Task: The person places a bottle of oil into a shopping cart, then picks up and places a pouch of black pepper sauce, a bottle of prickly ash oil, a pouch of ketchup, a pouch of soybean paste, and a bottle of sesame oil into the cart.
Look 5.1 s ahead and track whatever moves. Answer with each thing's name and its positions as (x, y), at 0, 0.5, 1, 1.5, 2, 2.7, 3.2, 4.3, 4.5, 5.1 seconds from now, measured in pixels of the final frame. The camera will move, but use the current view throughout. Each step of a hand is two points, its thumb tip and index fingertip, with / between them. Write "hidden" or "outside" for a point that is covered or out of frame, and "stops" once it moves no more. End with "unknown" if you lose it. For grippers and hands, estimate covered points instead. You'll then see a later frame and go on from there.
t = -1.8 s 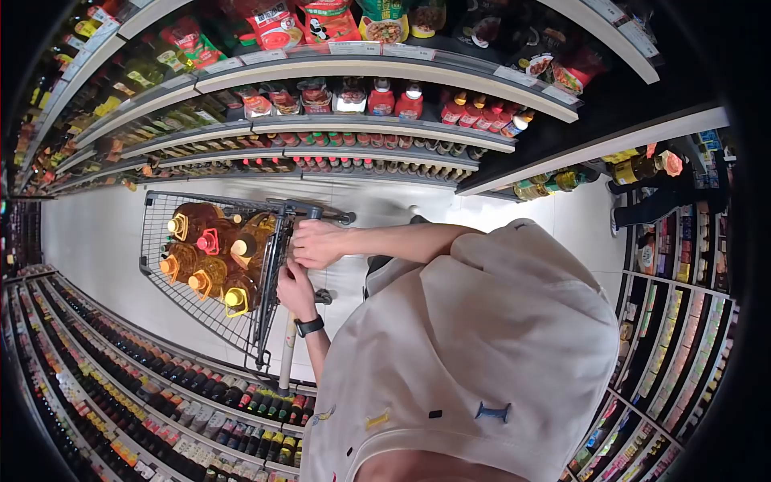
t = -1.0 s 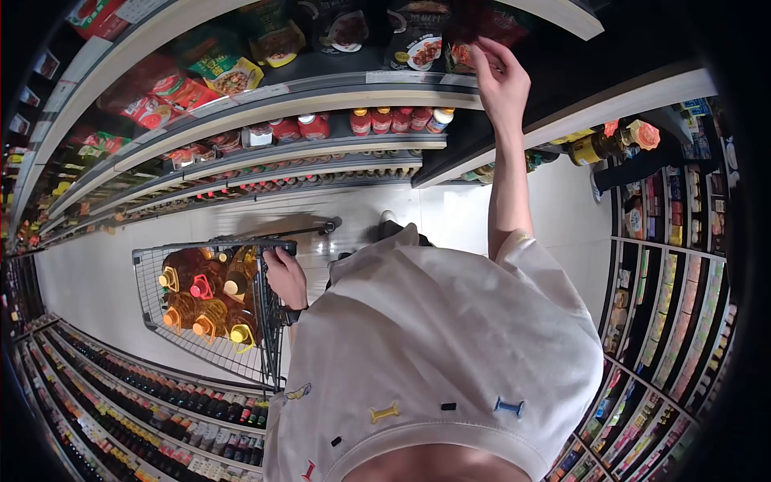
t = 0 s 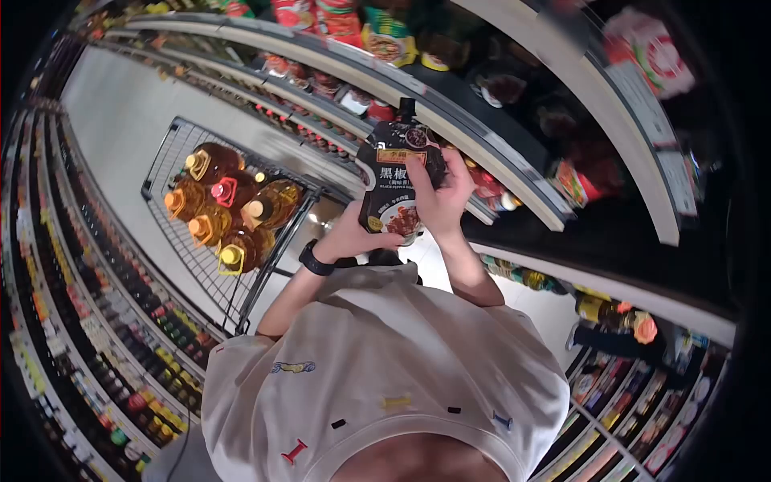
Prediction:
wire shopping cart: (229, 214) (229, 214) (229, 214) (229, 214) (229, 214) (229, 214) (188, 176) (145, 144) (138, 133) (120, 114)
black pepper sauce pouch: (398, 178) (191, 155) (159, 141) (183, 147) (151, 136) hidden hidden hidden hidden hidden
left hand: (399, 240)/(400, 211) (196, 178)/(202, 165) (179, 161)/(181, 157) (185, 155)/(187, 155) (172, 178)/(173, 169) (213, 238)/(187, 236) (178, 240)/(186, 250) (128, 195)/(132, 203) (121, 186)/(124, 194) (105, 158)/(102, 160)
right hand: (407, 164)/(424, 153) (191, 137)/(199, 132) (162, 143)/(167, 140) (189, 148)/(194, 146) (204, 137)/(206, 129) (254, 217)/(259, 190) (233, 200)/(238, 175) (161, 138)/(169, 133) (148, 128)/(153, 124) (125, 111)/(132, 108)

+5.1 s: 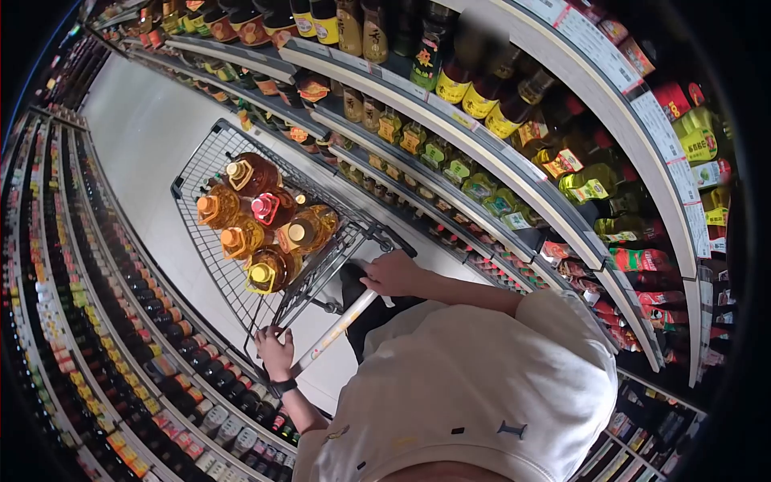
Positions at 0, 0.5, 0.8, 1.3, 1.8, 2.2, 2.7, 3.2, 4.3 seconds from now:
wire shopping cart: (267, 229) (224, 194) (212, 179) (209, 169) (212, 161) (212, 161) (204, 167) (203, 163) (210, 166)
left hand: (284, 330)/(275, 330) (324, 243)/(317, 241) (305, 212)/(302, 210) (296, 189)/(287, 183) (301, 183)/(297, 176) (299, 168)/(300, 163) (272, 185)/(280, 176) (263, 164)/(270, 152) outside
right hand: (365, 282)/(376, 276) (370, 146)/(372, 143) (411, 129)/(427, 125) (410, 126)/(420, 122) (370, 125)/(370, 120) (356, 64)/(359, 55) (323, 40)/(326, 32) (333, 58)/(343, 48) (407, 122)/(423, 117)

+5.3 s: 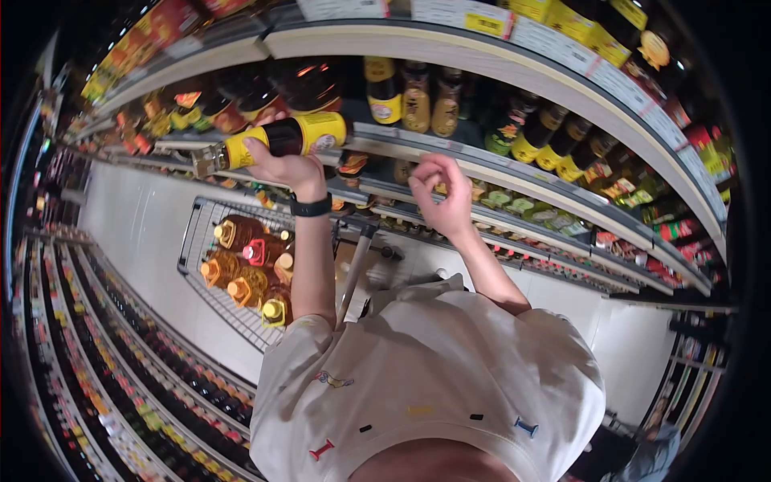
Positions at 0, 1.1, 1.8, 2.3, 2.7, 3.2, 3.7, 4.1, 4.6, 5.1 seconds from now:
dark sesame oil bottle with yellow label: (279, 140) (235, 294) (184, 219) (201, 213) (211, 216) (210, 213) (193, 215) (193, 215) (196, 220) (194, 221)
left hand: (241, 140)/(261, 121) (230, 275)/(224, 285) (185, 217)/(181, 214) (205, 212)/(201, 208) (216, 217)/(211, 212) (215, 211)/(212, 209) (197, 222)/(191, 215) (185, 278)/(175, 273) (215, 311)/(218, 312) (216, 310)/(221, 313)
right hand: (411, 182)/(422, 158) (267, 297)/(235, 272) (194, 220)/(189, 211) (209, 216)/(207, 208) (205, 210)/(204, 208) (204, 207)/(204, 205) (199, 205)/(199, 204) (208, 210)/(206, 210) (207, 212)/(209, 211) (202, 211)/(200, 209)

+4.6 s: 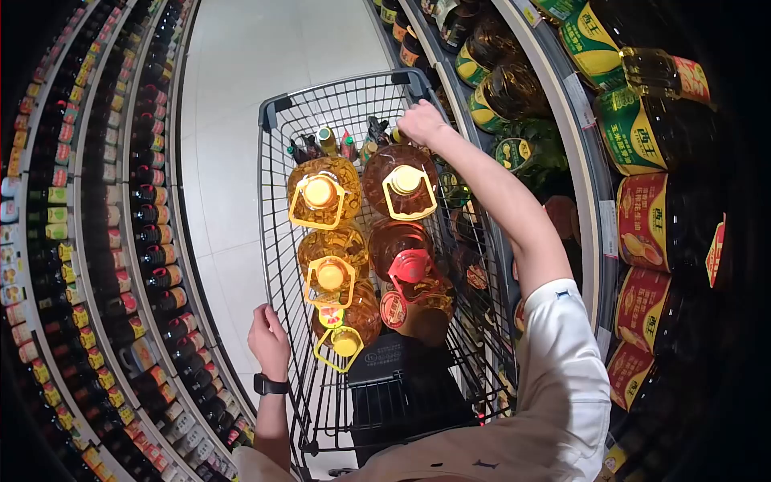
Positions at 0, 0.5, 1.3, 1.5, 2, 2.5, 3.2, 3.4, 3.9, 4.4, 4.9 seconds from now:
wire shopping cart: (376, 253) (377, 260) (377, 251) (377, 251) (377, 251) (377, 251) (377, 251) (377, 251) (376, 240) (354, 199) (323, 133)
dark sesame oil bottle with yellow label: (398, 135) (390, 127) (403, 123) (406, 119) (408, 124) (403, 128) (418, 115) stops
left hand: (269, 310)/(270, 308) (272, 310)/(276, 317) (386, 100)/(380, 98) (397, 106)/(392, 107) (403, 113)/(396, 108) (398, 119)/(393, 117) (284, 210)/(267, 186) (272, 297)/(248, 273) (278, 288)/(261, 263) (377, 457)/(372, 434) (304, 364)/(278, 363)
right hand: (408, 127)/(409, 128) (404, 115)/(404, 106) (399, 121)/(405, 111) (400, 123)/(407, 113) (404, 125)/(412, 109) (397, 130)/(398, 116) (465, 166)/(474, 135) (470, 235)/(488, 197) (464, 220)/(487, 178) (444, 404)/(440, 380) (454, 321)/(472, 329)

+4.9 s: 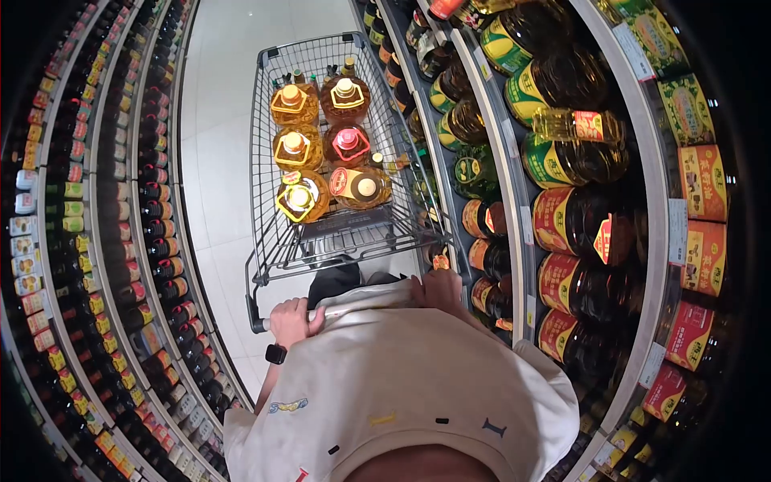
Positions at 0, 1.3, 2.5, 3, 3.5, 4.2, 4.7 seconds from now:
wire shopping cart: (331, 159) (298, 32) outside outside outside outside outside
left hand: (322, 308)/(304, 309) (254, 127)/(242, 134) (258, 1)/(254, 6) outside outside outside outside
right hand: (414, 280)/(427, 287) (357, 91)/(366, 98) outside outside outside outside outside

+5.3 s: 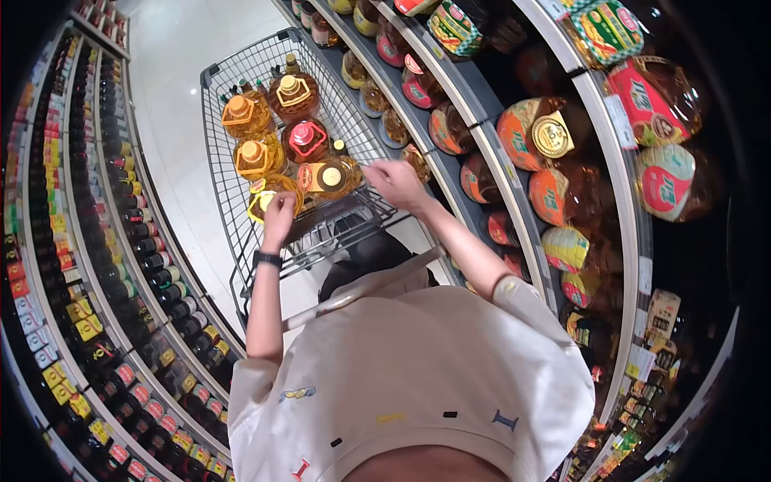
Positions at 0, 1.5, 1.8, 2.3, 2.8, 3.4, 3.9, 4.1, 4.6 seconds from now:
large oil jug with gold cap and red label: (330, 178) (313, 149) (312, 148) (309, 150) (308, 152) (322, 172) (340, 187) (342, 185) (349, 152)
left hand: (291, 194)/(294, 197) (286, 140)/(294, 145) (285, 136)/(295, 140) (284, 141)/(297, 143) (302, 100)/(298, 102) (331, 140)/(332, 137) (340, 167)/(343, 165) (335, 167)/(337, 158) (292, 119)/(318, 126)
right hand: (367, 173)/(372, 177) (318, 140)/(316, 129) (320, 124)/(327, 136) (319, 131)/(324, 139) (322, 141)/(327, 144) (339, 133)/(341, 140) (356, 131)/(364, 140) (354, 140)/(365, 141) (393, 118)/(402, 129)

